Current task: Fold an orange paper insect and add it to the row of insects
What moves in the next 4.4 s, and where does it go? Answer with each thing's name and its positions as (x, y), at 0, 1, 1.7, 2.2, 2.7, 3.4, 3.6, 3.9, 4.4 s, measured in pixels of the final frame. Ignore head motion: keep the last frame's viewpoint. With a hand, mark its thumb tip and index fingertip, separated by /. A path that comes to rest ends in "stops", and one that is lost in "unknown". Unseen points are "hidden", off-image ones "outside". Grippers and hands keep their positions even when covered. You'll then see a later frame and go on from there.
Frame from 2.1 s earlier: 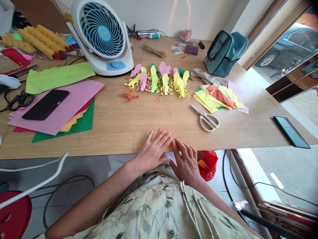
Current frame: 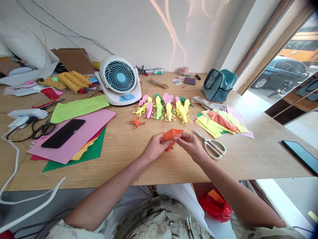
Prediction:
partly folded orange paper: (171, 136) (167, 138) (167, 135) stops
left hand: (177, 140)/(174, 138) (170, 138)/(168, 137) (169, 136)/(165, 133) (168, 135)/(165, 133) (163, 138)/(164, 128) (163, 140)/(166, 126) stops
right hand: (173, 137)/(175, 141) (171, 136)/(168, 131) (173, 133)/(168, 127) (170, 134)/(168, 127) (170, 132)/(170, 127) (168, 136)/(166, 129) (169, 134)/(167, 132) stops

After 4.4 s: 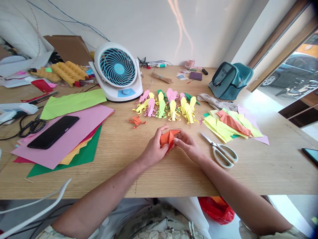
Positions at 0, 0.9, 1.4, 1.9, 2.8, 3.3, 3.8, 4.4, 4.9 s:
partly folded orange paper: (169, 138) (170, 140) (173, 140) (170, 144) (168, 153) (166, 151) (170, 154) (172, 160) (173, 158)
left hand: (168, 145)/(169, 127) (175, 142)/(172, 137) (172, 137)/(175, 145) (170, 140)/(170, 136) (164, 150)/(169, 153) (167, 153)/(169, 144) (166, 153)/(171, 143) (169, 159)/(173, 160) (167, 163)/(172, 162)
right hand: (174, 138)/(172, 138) (177, 138)/(173, 131) (175, 138)/(177, 139) (176, 141)/(175, 141) (174, 153)/(172, 156) (176, 155)/(173, 157) (180, 155)/(176, 157) (179, 159)/(174, 160) (182, 160)/(178, 161)

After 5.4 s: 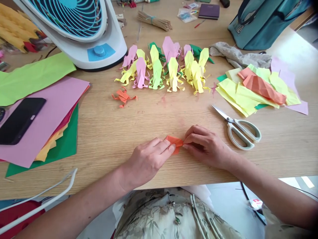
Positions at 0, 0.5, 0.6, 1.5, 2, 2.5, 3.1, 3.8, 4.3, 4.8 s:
left hand: (167, 152)/(174, 148) (175, 146)/(172, 148) (174, 145)/(173, 147) (165, 157)/(175, 148) (167, 155)/(174, 146) (167, 153)/(176, 145) (166, 155)/(175, 147) (164, 157)/(174, 146) (165, 157)/(176, 146) (170, 155)/(174, 147)
right hand: (186, 146)/(184, 148) (185, 144)/(183, 146) (185, 143)/(184, 147) (184, 141)/(188, 143) (185, 140)/(189, 142) (185, 140)/(188, 140) (183, 156)/(174, 144) (186, 157)/(181, 140) (183, 159)/(178, 141) (194, 148)/(192, 133)

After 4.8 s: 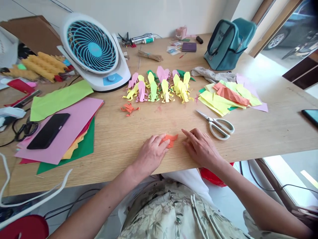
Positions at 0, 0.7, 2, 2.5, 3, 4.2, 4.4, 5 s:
partly folded orange paper: (170, 140) (166, 145) (169, 123) (170, 124) stops
left hand: (167, 148)/(170, 142) (174, 134)/(176, 130) (165, 121)/(164, 121) (164, 121)/(165, 116) (164, 122)/(165, 116) (167, 124)/(165, 121) (167, 123)/(164, 123) (166, 123)/(165, 121)
right hand: (185, 141)/(182, 131) (186, 134)/(180, 128) (169, 124)/(169, 125) (170, 124)/(167, 120) (169, 125)/(163, 120) (167, 127)/(164, 130) stops

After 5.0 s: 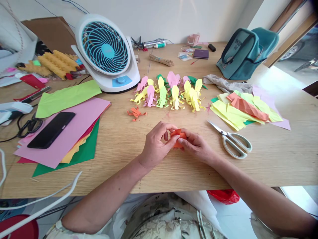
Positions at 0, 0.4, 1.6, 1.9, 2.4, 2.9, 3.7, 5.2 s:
left hand: (176, 135)/(176, 132) (176, 135)/(182, 128) (177, 133)/(177, 133) (177, 133)/(177, 133) (178, 135)/(178, 135) (178, 136)/(179, 134) (178, 136)/(177, 137) (178, 136)/(176, 138)
right hand: (178, 139)/(176, 143) (179, 138)/(178, 142) (179, 139)/(174, 135) (178, 142)/(174, 137) (178, 142)/(175, 136) (181, 140)/(176, 138) (177, 143)/(174, 139) (178, 141)/(178, 142)

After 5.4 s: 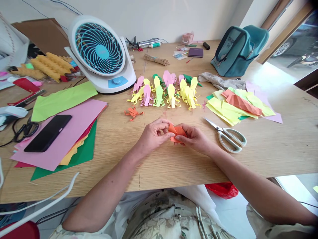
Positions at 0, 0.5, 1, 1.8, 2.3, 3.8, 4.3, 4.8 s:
left hand: (174, 134)/(172, 135) (174, 133)/(172, 135) (175, 134)/(171, 133) (174, 133)/(173, 123) (176, 134)/(175, 124) (178, 134)/(178, 132) (178, 136)/(179, 136) (178, 133)/(172, 137)

